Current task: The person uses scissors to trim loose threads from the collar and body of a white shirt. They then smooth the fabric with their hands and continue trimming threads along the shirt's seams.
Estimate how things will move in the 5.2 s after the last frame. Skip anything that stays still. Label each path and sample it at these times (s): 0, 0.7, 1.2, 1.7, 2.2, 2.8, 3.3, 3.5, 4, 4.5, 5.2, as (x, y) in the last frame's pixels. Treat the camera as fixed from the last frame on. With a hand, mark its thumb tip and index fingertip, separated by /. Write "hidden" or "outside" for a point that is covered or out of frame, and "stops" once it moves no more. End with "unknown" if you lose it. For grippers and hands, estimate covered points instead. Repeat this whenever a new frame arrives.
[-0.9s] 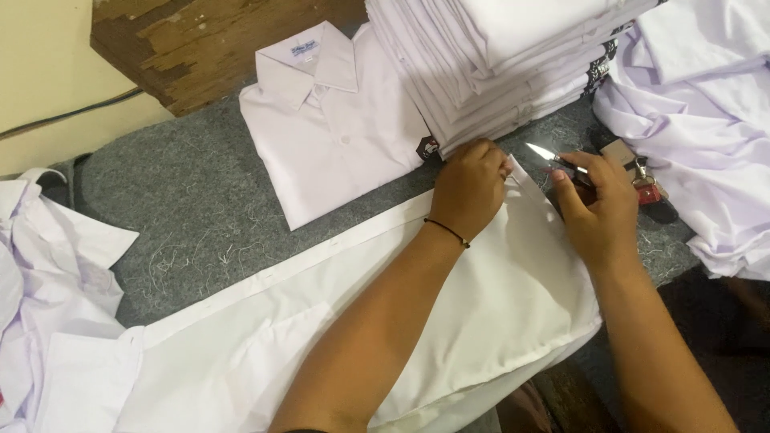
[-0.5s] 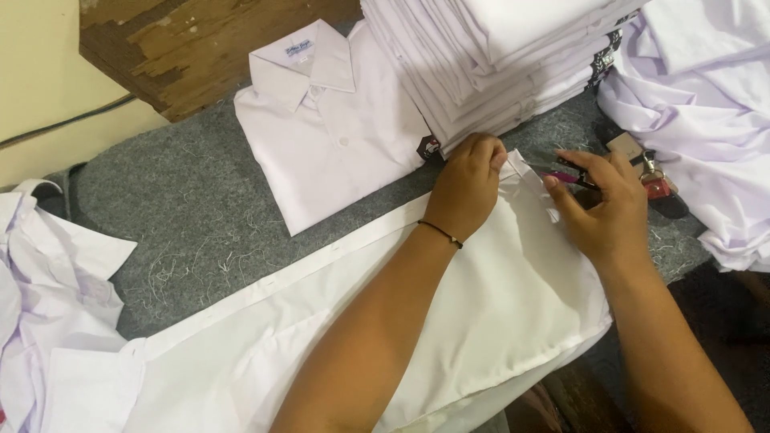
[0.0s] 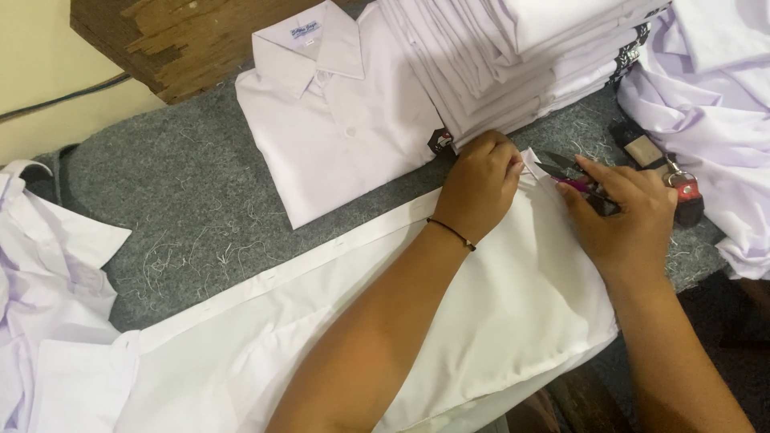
black and pink thread snips: (577, 182) (564, 187) (567, 188) (576, 182) (569, 191) (561, 188) (560, 188) (559, 189) (560, 189) (577, 181) (592, 176)
left hand: (517, 164)/(514, 167) (512, 160)/(513, 168) (515, 156)/(523, 162) (505, 167)/(528, 159) (509, 163)/(518, 167) (514, 156)/(515, 164) (518, 156)/(518, 162) (518, 155)/(518, 162) (516, 156)/(517, 162) (507, 151)/(512, 157) (482, 151)/(481, 152)
right hand: (563, 185)/(576, 162) (552, 191)/(564, 174) (551, 193)/(565, 177) (564, 187)/(579, 172) (551, 194)/(565, 175) (545, 193)/(561, 178) (545, 190)/(559, 179) (544, 191)/(558, 179) (546, 191)/(557, 181) (566, 179)/(582, 169) (589, 170)/(595, 162)

